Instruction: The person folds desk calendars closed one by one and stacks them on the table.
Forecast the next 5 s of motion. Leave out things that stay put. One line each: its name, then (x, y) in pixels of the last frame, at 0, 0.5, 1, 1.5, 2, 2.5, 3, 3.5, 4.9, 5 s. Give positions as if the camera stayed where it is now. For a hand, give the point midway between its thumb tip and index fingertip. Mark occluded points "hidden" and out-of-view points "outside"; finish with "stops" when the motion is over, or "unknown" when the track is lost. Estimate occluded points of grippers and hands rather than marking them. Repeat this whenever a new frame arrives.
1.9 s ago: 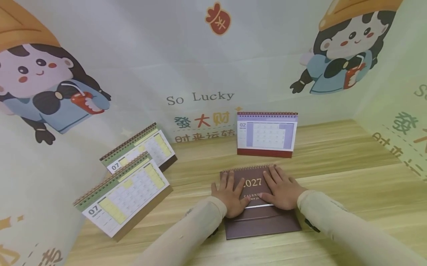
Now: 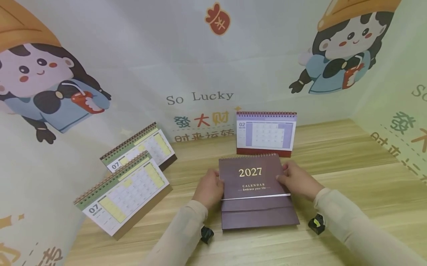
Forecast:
brown 2027 desk calendar: (256, 191) (281, 183) (312, 187) (315, 188) (312, 191) (303, 191) stops
left hand: (216, 174) (238, 169) (265, 177) (277, 181) (270, 179) (248, 172) (234, 159) (230, 125) (235, 132) (235, 132)
right hand: (270, 171) (292, 163) (320, 166) (323, 168) (322, 164) (302, 134) (291, 125) (285, 115) (275, 126) (274, 125)

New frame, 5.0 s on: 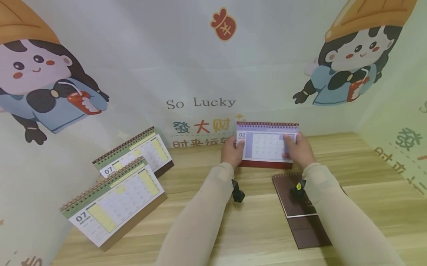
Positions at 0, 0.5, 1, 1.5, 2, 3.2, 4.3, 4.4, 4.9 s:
left hand: (235, 139) (235, 140) (235, 141) (235, 143) (235, 143) (237, 149) (239, 152) stops

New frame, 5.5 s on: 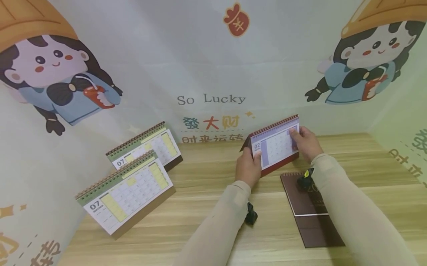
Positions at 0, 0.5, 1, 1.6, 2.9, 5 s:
left hand: (249, 151) (241, 148) (236, 145) (243, 126) (255, 131) (254, 129)

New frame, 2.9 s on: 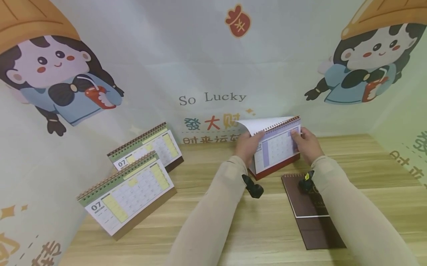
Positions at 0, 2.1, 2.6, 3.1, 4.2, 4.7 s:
left hand: (256, 133) (255, 130) (254, 133) (253, 134) (253, 140) (252, 145)

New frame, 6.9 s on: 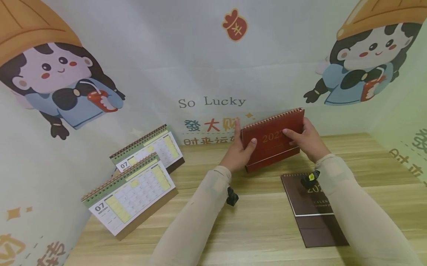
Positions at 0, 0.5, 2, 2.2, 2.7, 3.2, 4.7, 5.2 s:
red desk calendar with purple pages: (272, 140) (271, 141) (264, 138) (263, 137) (260, 141) (253, 146) (240, 182) (241, 189)
left hand: (238, 129) (236, 129) (230, 127) (229, 129) (228, 130) (223, 137) (209, 165) (209, 173)
right hand: (277, 124) (277, 125) (275, 127) (276, 126) (273, 128) (266, 133) (254, 165) (254, 173)

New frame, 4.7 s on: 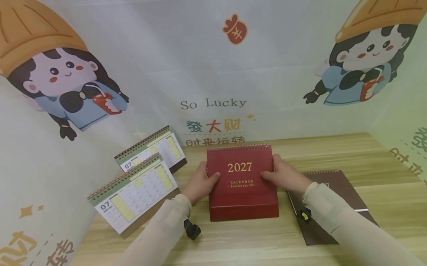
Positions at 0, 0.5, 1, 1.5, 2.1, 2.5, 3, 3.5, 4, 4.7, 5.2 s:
red desk calendar with purple pages: (242, 182) (243, 189) (244, 192) (243, 195) (243, 195) (242, 195) (242, 195) (242, 194) (242, 195) (243, 195) (242, 192)
left hand: (211, 165) (211, 173) (212, 177) (212, 180) (224, 176) (226, 182) unknown
right hand: (255, 165) (255, 173) (253, 178) (253, 179) (240, 175) (238, 183) unknown

